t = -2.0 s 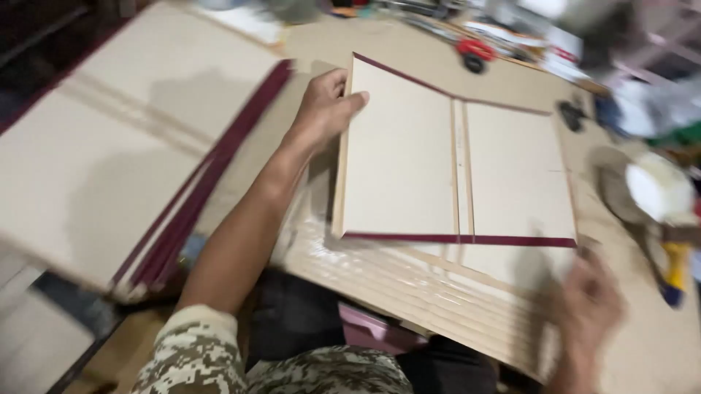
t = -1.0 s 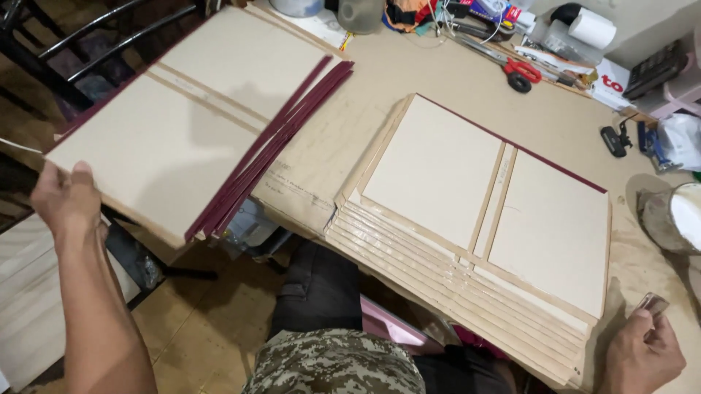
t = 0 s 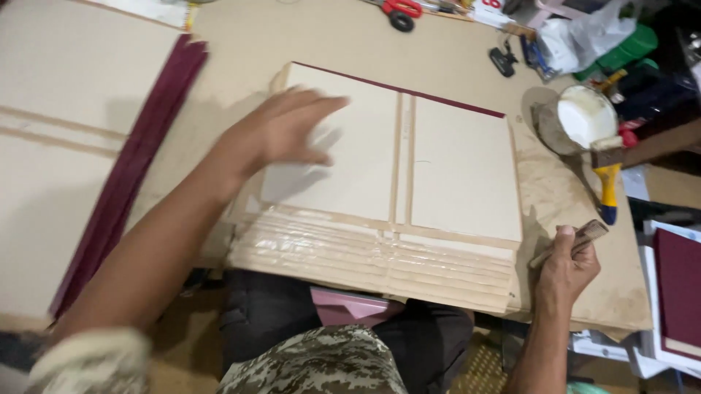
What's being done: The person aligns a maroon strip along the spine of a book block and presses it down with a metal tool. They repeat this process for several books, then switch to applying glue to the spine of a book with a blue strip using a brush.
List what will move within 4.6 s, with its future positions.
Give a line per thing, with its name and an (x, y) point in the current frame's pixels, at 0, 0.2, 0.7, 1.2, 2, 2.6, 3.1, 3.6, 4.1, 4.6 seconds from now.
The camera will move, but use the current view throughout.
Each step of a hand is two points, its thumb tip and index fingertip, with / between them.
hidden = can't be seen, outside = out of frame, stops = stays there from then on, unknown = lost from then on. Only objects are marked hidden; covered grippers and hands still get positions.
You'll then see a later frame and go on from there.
maroon-edged book cover board: (403, 162) (406, 157) (405, 131) (416, 172) (375, 141) (376, 140) (388, 132) stops
small brown comb-like pressing tool: (575, 241) (585, 249) (559, 178) (559, 232) (529, 186) (481, 231) (470, 224) (453, 202) (473, 182) (401, 205)
left hand: (322, 162)/(341, 94) (355, 134)/(363, 74) unknown
right hand: (569, 226)/(566, 243) (576, 234)/(574, 228) (524, 186)/(537, 164) (532, 229)/(543, 240) (515, 182)/(519, 174) (479, 233)/(480, 222) (473, 230)/(469, 219) (457, 210)/(457, 211) (466, 192)/(465, 191) (409, 211)/(412, 213)

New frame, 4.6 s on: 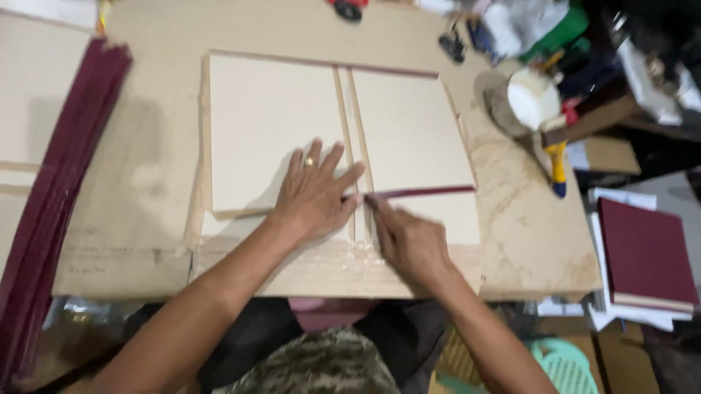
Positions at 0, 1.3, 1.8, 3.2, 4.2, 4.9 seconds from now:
small brown comb-like pressing tool: (373, 205) (336, 197) (289, 205) (257, 200) (376, 194) (452, 183)
left hand: (358, 198)/(360, 168) (279, 214)/(285, 174) (261, 213)/(270, 178) (220, 212)/(223, 173) (345, 225)/(358, 203) (361, 223)/(367, 203)
right hand: (382, 211)/(385, 212) (328, 207)/(334, 208) (299, 216)/(293, 193) (277, 225)/(265, 194) (370, 205)/(373, 191) (445, 191)/(443, 182)

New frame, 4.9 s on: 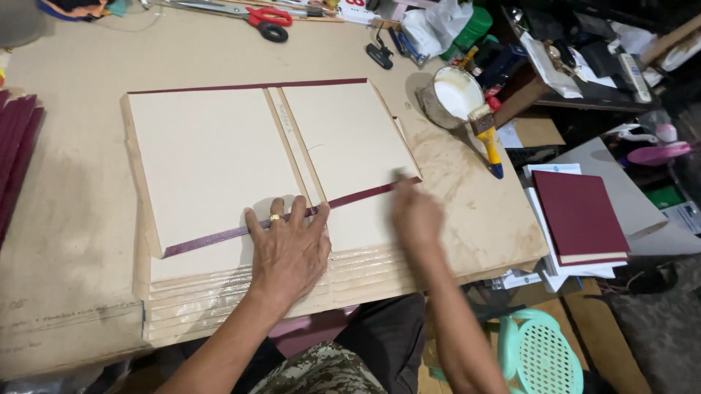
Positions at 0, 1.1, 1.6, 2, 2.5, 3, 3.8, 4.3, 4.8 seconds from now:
maroon-edged book cover board: (296, 148) (290, 143) (292, 148) (290, 141) (294, 144) (291, 145) (292, 146) (279, 156) outside
small brown comb-like pressing tool: (400, 181) (347, 192) (316, 208) (315, 194) (314, 206) (323, 198) (330, 186) (370, 172) (409, 178)
left hand: (317, 235)/(321, 214) (315, 238)/(321, 213) (300, 238)/(311, 215) (302, 236)/(311, 216) (302, 236)/(311, 214) (302, 235)/(311, 214) (129, 157)/(104, 132) (130, 148)/(127, 155) outside
right hand: (394, 189)/(392, 181) (343, 208)/(347, 194) (317, 222)/(317, 208) (316, 209)/(320, 202) (313, 216)/(317, 209) (325, 209)/(326, 207) (326, 198)/(334, 188) (371, 184)/(369, 172) (460, 170)/(468, 171)

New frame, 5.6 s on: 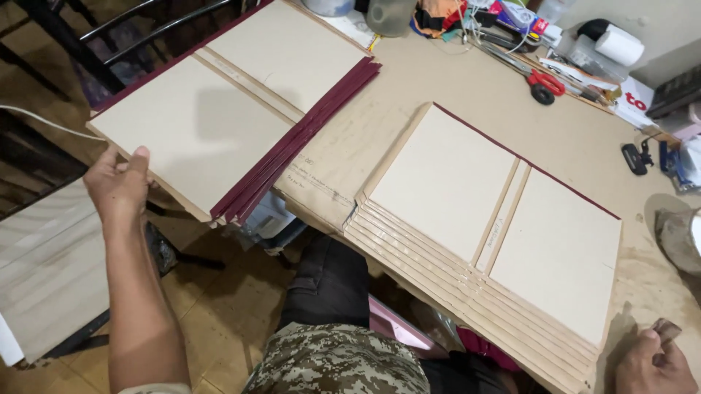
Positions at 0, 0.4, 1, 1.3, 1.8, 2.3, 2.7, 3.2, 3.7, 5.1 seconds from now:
maroon-edged book cover board: (248, 88) (347, 65) stops
maroon-edged book cover board: (501, 219) (501, 219) (489, 220) (500, 209) (536, 212) (543, 187) (486, 198) (487, 194) (489, 195) (501, 192)
small brown comb-like pressing tool: (663, 334) (669, 339) (677, 363) (667, 299) outside (675, 321) (648, 275) (581, 335) (615, 289) (535, 260)
left hand: (142, 150)/(132, 134) (211, 131)/(175, 125) (472, 172)/(488, 139) (495, 145)/(513, 119) (526, 115)/(509, 143) (521, 141)/(640, 71) (525, 287)/(563, 262) (557, 285)/(559, 254) (557, 274)/(559, 255) (512, 252)/(525, 239)
right hand: (653, 334)/(650, 328) (649, 326)/(648, 359) (656, 343)/(649, 337) (621, 288)/(650, 269) (653, 309)/(673, 348) (648, 297)/(651, 323) (617, 256)/(607, 264) (589, 347)/(590, 337) (614, 294)/(614, 289) (533, 266)/(531, 275)

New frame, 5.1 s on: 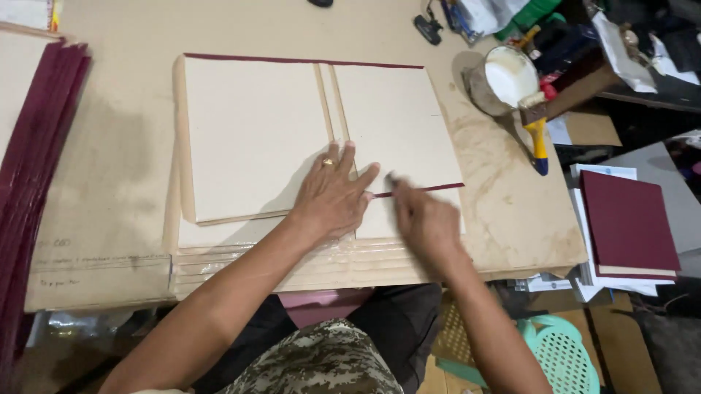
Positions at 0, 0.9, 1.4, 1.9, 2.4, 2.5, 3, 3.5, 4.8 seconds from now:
small brown comb-like pressing tool: (393, 184) (363, 195) (336, 183) (318, 196) (261, 219) (241, 212) (229, 205) (219, 210) (356, 160)
left hand: (369, 192)/(376, 169) (333, 196)/(341, 165) (298, 203)/(304, 166) (241, 216)/(248, 174) (230, 213)/(247, 177) (213, 224)/(224, 173) (195, 224)/(215, 180) (193, 226)/(212, 181) (340, 228)/(345, 207)
right hand: (393, 192)/(397, 198) (362, 208)/(368, 214) (333, 193)/(337, 182) (317, 212)/(319, 194) (260, 237)/(261, 220) (240, 232)/(244, 210) (237, 231)/(226, 197) (224, 240)/(225, 200) (354, 174)/(356, 157)

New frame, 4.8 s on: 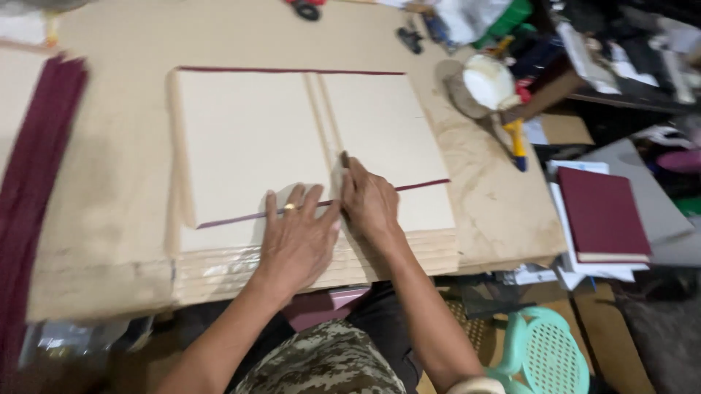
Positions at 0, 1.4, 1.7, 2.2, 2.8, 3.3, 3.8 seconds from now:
maroon-edged book cover board: (326, 134) (330, 131) (330, 134) (334, 130) (332, 132) (167, 154) outside
small brown comb-like pressing tool: (345, 162) (391, 185) (415, 180) (415, 180) (412, 181) (485, 171) (468, 174)
left hand: (334, 226)/(337, 207) (368, 218)/(351, 186) (222, 122)/(201, 99) (206, 68)/(192, 79) (199, 69)/(184, 69) outside outside
right hand: (344, 175)/(345, 160) (389, 196)/(393, 184) (412, 187)/(417, 176) (412, 188)/(413, 177) (411, 188)/(415, 182) (482, 177)/(477, 179) (465, 177)/(463, 178)

